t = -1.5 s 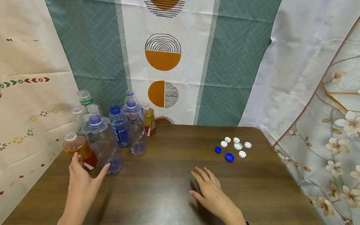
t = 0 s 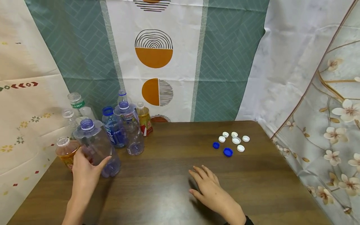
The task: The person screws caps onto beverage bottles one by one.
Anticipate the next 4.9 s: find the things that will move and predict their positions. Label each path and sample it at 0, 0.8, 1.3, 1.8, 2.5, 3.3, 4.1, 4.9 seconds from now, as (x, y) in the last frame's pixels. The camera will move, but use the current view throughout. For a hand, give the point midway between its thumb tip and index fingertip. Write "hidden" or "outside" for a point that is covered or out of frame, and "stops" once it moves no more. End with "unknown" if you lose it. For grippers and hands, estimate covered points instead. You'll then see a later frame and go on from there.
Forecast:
large clear purple-tinted bottle: (100, 148) (122, 142) (159, 148) (176, 152) stops
left hand: (96, 153) (118, 147) (154, 149) (172, 153) (171, 157) stops
right hand: (188, 181) (187, 180) (186, 179) (188, 179) (190, 175) (236, 144) (239, 149) (235, 149)

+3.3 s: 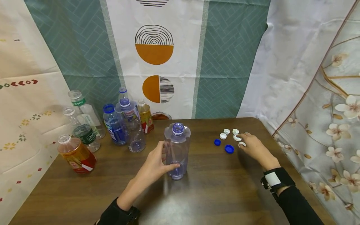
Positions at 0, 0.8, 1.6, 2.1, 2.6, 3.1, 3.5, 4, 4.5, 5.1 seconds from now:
white cap with red print: (242, 144) (242, 145) (237, 144) (233, 142) (228, 141) (216, 139) (208, 137) (196, 143) (191, 147) (180, 124)
right hand: (237, 141) (240, 147) (236, 146) (233, 144) (226, 143) (216, 140) (206, 136) (194, 144) (193, 148) (182, 128)

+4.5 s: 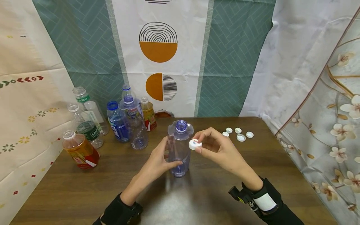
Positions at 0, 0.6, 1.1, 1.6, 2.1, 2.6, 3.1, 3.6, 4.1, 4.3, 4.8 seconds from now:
white cap with red print: (195, 144) (185, 122) (182, 122) (181, 123) stops
right hand: (196, 146) (185, 126) (181, 125) (181, 127) (182, 125) (180, 126) (179, 128) stops

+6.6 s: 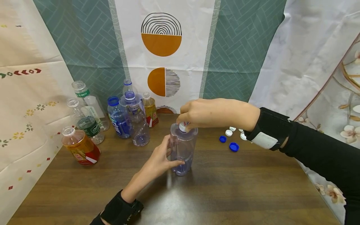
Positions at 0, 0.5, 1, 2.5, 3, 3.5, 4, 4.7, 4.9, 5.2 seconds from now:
large clear purple-tinted bottle: (182, 149) (182, 149) (182, 149) (183, 149) (183, 149) (183, 134) (179, 103) stops
white cap with red print: (184, 126) (185, 126) (185, 126) (185, 125) (185, 125) (187, 110) (180, 79) stops
left hand: (178, 149) (178, 149) (178, 149) (179, 150) (178, 149) (179, 133) (176, 103) (176, 107) (175, 112) (178, 138)
right hand: (182, 129) (183, 125) (184, 129) (205, 154) (201, 161) (201, 161) (201, 163) stops

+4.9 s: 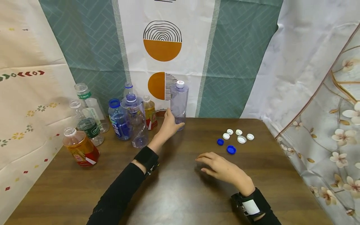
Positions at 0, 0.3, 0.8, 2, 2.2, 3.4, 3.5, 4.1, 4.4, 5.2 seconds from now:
bottle with orange-red label: (82, 148) (82, 148) (82, 148) (82, 148) (84, 148) (179, 150) (181, 150) (184, 152) stops
left hand: (174, 115) (177, 139) (110, 158) (81, 143) (81, 144) (179, 144) (181, 145) (185, 147) stops

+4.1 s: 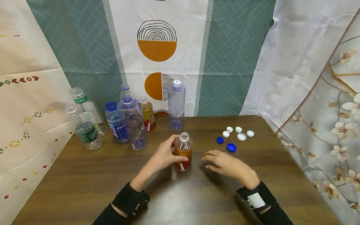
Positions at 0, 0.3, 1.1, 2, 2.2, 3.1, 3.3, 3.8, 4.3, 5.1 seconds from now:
small white cap: (238, 129) (238, 129) (237, 129) (217, 119) (209, 120) (193, 131) (189, 132) (184, 133) (182, 134) (182, 136)
right hand: (203, 163) (229, 133) (234, 130) (214, 120) (206, 121) (189, 132) (186, 134) (182, 138) stops

